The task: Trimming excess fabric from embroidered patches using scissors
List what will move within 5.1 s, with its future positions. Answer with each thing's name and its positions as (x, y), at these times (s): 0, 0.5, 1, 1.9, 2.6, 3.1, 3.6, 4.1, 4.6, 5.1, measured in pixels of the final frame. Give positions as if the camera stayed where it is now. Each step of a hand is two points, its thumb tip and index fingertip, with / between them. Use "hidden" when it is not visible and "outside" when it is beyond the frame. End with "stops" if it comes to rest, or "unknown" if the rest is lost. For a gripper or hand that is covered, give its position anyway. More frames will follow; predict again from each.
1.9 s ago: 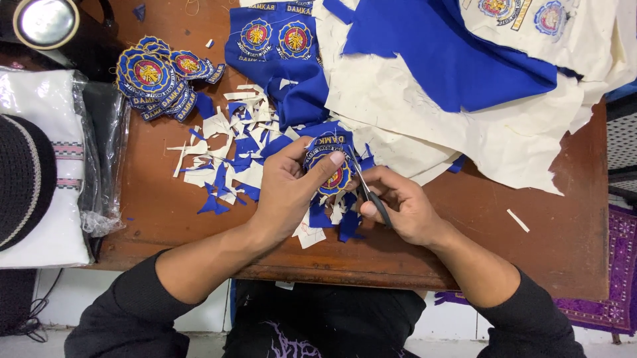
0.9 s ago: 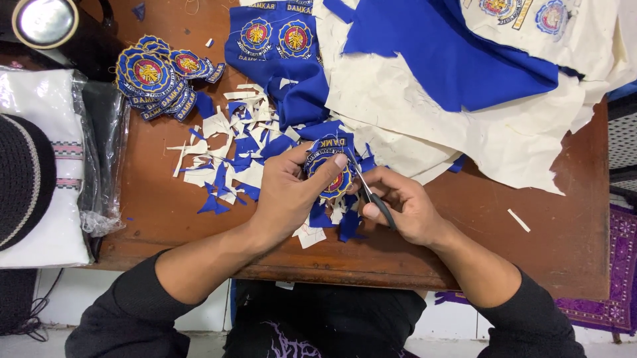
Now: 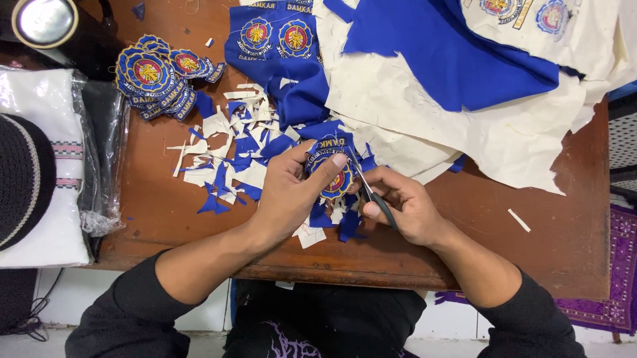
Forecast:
right hand: (361, 206)/(347, 186) (365, 207)/(352, 192) stops

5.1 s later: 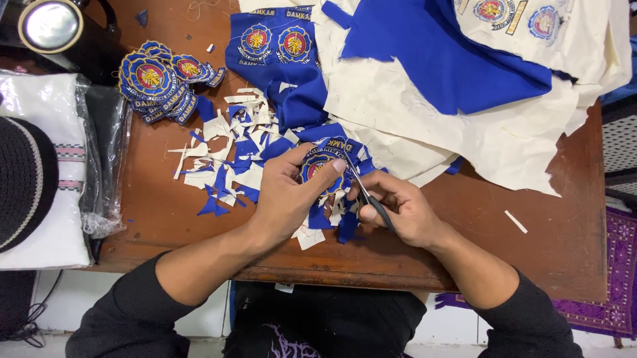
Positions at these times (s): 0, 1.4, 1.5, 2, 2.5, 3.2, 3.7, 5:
black-handled scissors: (367, 196) (367, 196) (366, 196) (361, 181) (377, 167) (395, 151) (385, 152) (368, 166)
blue embroidered DAMKAR patch: (325, 168) (324, 169) (325, 169) (317, 155) (319, 154) (318, 154) (325, 161) (327, 162)
left hand: (337, 164)/(337, 159) (340, 167)/(339, 167) (341, 165)/(341, 165) (330, 150)/(331, 149) (333, 149)/(332, 148) (331, 152)/(331, 154) (344, 154)/(341, 159) (312, 144)/(326, 167)
right hand: (358, 210)/(347, 196) (357, 210)/(346, 198) (355, 210)/(346, 197) (352, 197)/(359, 164) (374, 169)/(375, 139) (400, 154)/(383, 142) (394, 156)/(372, 144) (374, 174)/(354, 159)

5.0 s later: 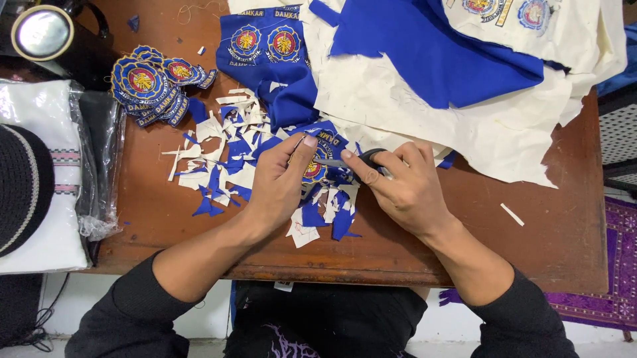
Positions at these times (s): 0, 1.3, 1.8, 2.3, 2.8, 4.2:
black-handled scissors: (358, 161) (379, 152) (377, 150) (374, 149) (376, 142) (373, 158)
blue embroidered DAMKAR patch: (317, 159) (338, 187) (338, 178) (335, 179) (335, 174) (327, 166)
left hand: (302, 141)/(317, 164) (348, 185)/(343, 183) (345, 171)/(334, 182) (357, 183)/(353, 181) (339, 174)/(349, 167) (334, 161)/(337, 167)
right hand: (365, 169)/(344, 155) (356, 166)/(364, 140) (358, 167)/(362, 144) (357, 166)/(362, 145) (353, 159)/(362, 136) (350, 171)/(362, 150)

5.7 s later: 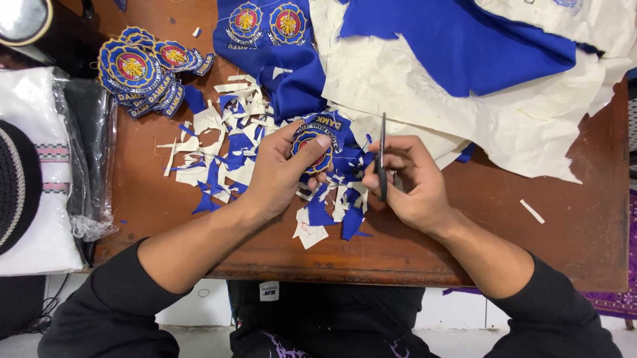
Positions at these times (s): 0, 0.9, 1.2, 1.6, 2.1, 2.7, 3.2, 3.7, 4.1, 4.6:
black-handled scissors: (381, 161) (369, 188) (369, 187) (367, 189) (365, 182) (367, 160) (370, 152) (370, 152) (368, 161) (372, 154)
blue embroidered DAMKAR patch: (317, 144) (320, 160) (326, 167) (326, 169) (312, 153) (315, 157) stops
left hand: (327, 139)/(328, 147) (328, 153)/(332, 156) (335, 156)/(333, 169) (335, 162)/(333, 176) (317, 145)/(322, 156) (319, 148)/(330, 153) stops
right hand: (360, 180)/(370, 145) (360, 207)/(356, 169) (361, 206)/(353, 172) (364, 206)/(347, 179) (356, 204)/(359, 173) (372, 174)/(367, 145) (383, 161)/(373, 137) (385, 159)/(371, 138) (382, 163)/(367, 149) (386, 161)/(374, 141)

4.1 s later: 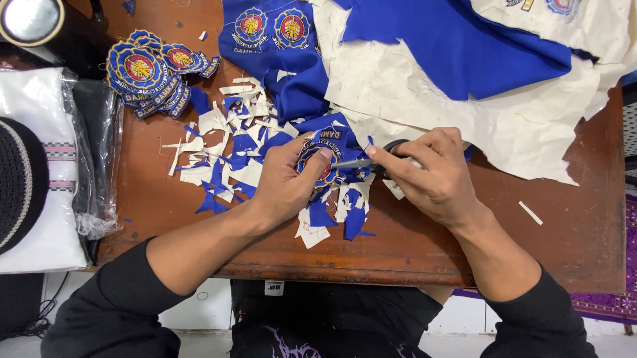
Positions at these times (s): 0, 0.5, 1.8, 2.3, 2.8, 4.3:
black-handled scissors: (370, 160) (374, 154) (379, 177) (376, 191) stops
blue embroidered DAMKAR patch: (320, 158) (320, 158) (324, 158) (323, 158) (327, 163) (331, 179)
left hand: (322, 149)/(331, 155) (323, 149)/(332, 153) (323, 150)/(332, 155) (324, 149)/(332, 156) (329, 155)/(337, 164) (337, 162)/(341, 179)
right hand: (383, 162)/(369, 148) (387, 161)/(376, 140) (370, 201)/(364, 168) (376, 209)/(359, 188) (373, 212)/(356, 190) (368, 205)/(353, 187)

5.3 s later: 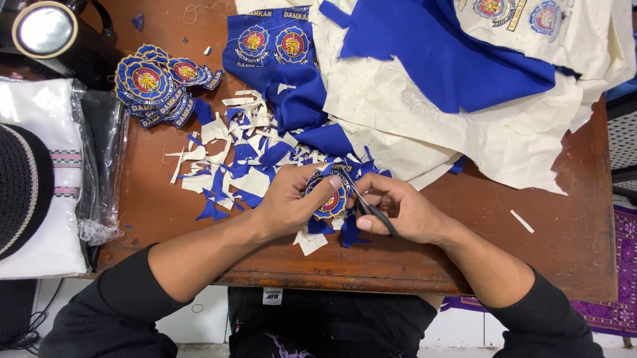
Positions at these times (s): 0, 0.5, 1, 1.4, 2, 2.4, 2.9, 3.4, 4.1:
left hand: (339, 177)/(343, 195) (336, 180)/(338, 201) (335, 178)/(336, 200) (337, 177)/(340, 199) (340, 178)/(338, 204) (341, 179)/(338, 205) (345, 185)/(339, 209) (341, 188)/(337, 210) (344, 187)/(344, 205)

